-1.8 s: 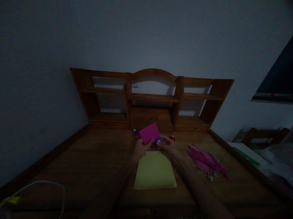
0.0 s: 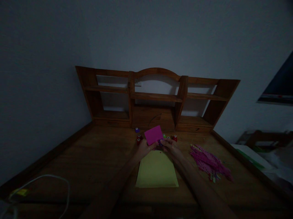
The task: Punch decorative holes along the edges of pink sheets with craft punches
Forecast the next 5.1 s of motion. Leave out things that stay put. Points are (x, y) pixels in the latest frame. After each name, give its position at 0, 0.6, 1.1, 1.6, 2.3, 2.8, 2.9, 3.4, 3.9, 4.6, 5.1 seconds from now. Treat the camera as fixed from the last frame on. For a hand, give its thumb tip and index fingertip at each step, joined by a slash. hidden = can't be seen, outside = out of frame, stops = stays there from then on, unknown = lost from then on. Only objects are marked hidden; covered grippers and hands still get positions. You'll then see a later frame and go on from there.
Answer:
pink paper sheet: (154, 135) (154, 135) (150, 132) (149, 131) (146, 129) (144, 131) (143, 131) (142, 129) (143, 129) (146, 129) (147, 129)
purple craft punch: (160, 144) (160, 143) (158, 142) (162, 140) (178, 133) (180, 133) (180, 133) (180, 134) (171, 139) (158, 148) (157, 146)
left hand: (158, 143)/(157, 143) (157, 141)/(157, 142) (153, 138)/(153, 139) (152, 136)/(152, 140) (149, 134)/(149, 139) (145, 134)/(145, 139) (145, 133)/(144, 139) (148, 133)/(148, 136) (149, 133)/(150, 138) (143, 131)/(151, 140) (142, 131)/(152, 139)
right hand: (161, 141)/(160, 141) (161, 141)/(160, 142) (158, 145)/(158, 140) (164, 136)/(160, 141) (182, 130)/(176, 132) (184, 131)/(178, 132) stops

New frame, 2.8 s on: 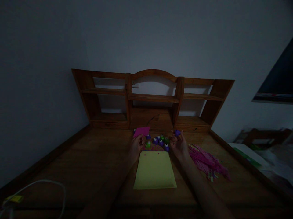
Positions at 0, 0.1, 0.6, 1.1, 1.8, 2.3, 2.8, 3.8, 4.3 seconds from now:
pink paper sheet: (141, 132) (141, 132) (140, 131) (141, 130) (144, 130) (144, 130) (142, 129) (149, 133) (148, 133)
purple craft punch: (177, 133) (177, 133) (177, 134) (168, 140) (156, 149) (154, 147) stops
purple craft punch: (166, 147) (166, 147) (166, 147) (166, 147) (166, 147) (166, 147) (166, 147) (167, 140) (164, 140)
left hand: (143, 135)/(142, 140) (143, 135)/(142, 140) (145, 134)/(145, 137) (147, 134)/(148, 139) (140, 132)/(149, 141) (139, 132)/(150, 140) (147, 135)/(148, 139) (153, 139)/(153, 143) (152, 138)/(153, 143)

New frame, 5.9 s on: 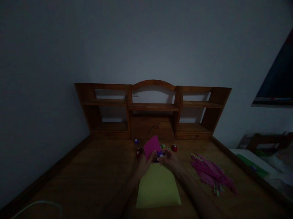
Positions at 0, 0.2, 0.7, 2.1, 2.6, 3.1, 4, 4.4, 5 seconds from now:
right hand: (159, 160)/(161, 153) (159, 159)/(161, 152) (158, 160)/(159, 152) (158, 160)/(159, 150) (158, 160)/(159, 150) (159, 158)/(160, 150) (160, 158)/(162, 151) (159, 159)/(161, 152) (161, 153)/(160, 151)

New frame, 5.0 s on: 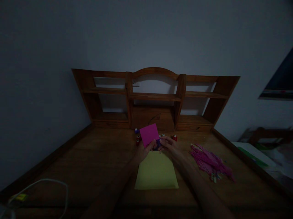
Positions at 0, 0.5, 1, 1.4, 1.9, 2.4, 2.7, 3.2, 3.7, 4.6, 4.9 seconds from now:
pink paper sheet: (149, 134) (151, 136) (152, 135) (152, 136) (153, 136) (152, 136) (153, 136) (151, 133) (149, 133) (156, 133) (156, 131)
purple craft punch: (158, 143) (159, 144) (159, 145) (158, 146) (160, 146) (161, 145) (160, 145) (159, 143) (163, 140) (168, 135) (169, 134)
left hand: (155, 141)/(154, 144) (156, 142)/(156, 148) (156, 142)/(156, 148) (157, 142)/(156, 150) (158, 143)/(157, 150) (157, 141)/(158, 148) (157, 142)/(158, 148) (154, 138)/(154, 145) (152, 137)/(153, 142) (154, 138)/(153, 145) (144, 132)/(151, 140)
right hand: (161, 141)/(160, 140) (160, 142)/(158, 143) (161, 142)/(159, 143) (160, 143)/(158, 144) (160, 143)/(160, 146) (161, 142)/(160, 146) (161, 141)/(159, 146) (161, 140)/(158, 142) unknown

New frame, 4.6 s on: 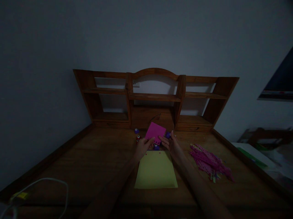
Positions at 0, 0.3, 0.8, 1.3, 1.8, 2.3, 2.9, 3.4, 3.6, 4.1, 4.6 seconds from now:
purple craft punch: (168, 135) (169, 134) (171, 134) (167, 134) (157, 143) (157, 142) (158, 142) (157, 144) (158, 144) (158, 145) (160, 145)
left hand: (154, 138)/(153, 145) (144, 132)/(151, 140) (155, 138)/(156, 140) (153, 138)/(154, 142) (153, 137)/(155, 140) (153, 138)/(156, 137) (155, 140)/(157, 140) (155, 141)/(154, 146) stops
right hand: (171, 132)/(167, 134) (173, 131)/(166, 133) (175, 131)/(167, 132) (171, 133)/(165, 133) (155, 148)/(156, 141) (156, 146)/(156, 141) (158, 143)/(158, 143) (159, 143)/(159, 143) (159, 143)/(159, 143) (159, 143)/(159, 144) (160, 142)/(161, 145)

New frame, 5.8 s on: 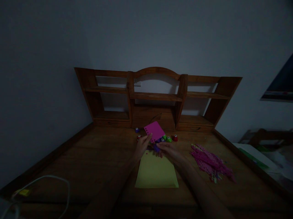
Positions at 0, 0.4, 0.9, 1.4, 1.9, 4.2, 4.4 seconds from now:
pink paper sheet: (154, 131) (152, 129) (145, 125) (138, 126) (138, 126) (132, 126) (134, 126)
purple craft punch: (157, 148) (162, 141) (167, 137) (166, 139) (164, 145) (161, 147) (161, 147)
left hand: (152, 135)/(154, 141) (150, 133)/(151, 139) (148, 132)/(148, 135) (141, 131)/(144, 136) (142, 131)/(143, 136) (132, 130)/(137, 135) (133, 130)/(138, 135)
right hand: (158, 146)/(156, 149) (163, 137)/(161, 142) (170, 137)/(168, 133) (167, 137)/(167, 136) (163, 145)/(162, 143) unknown

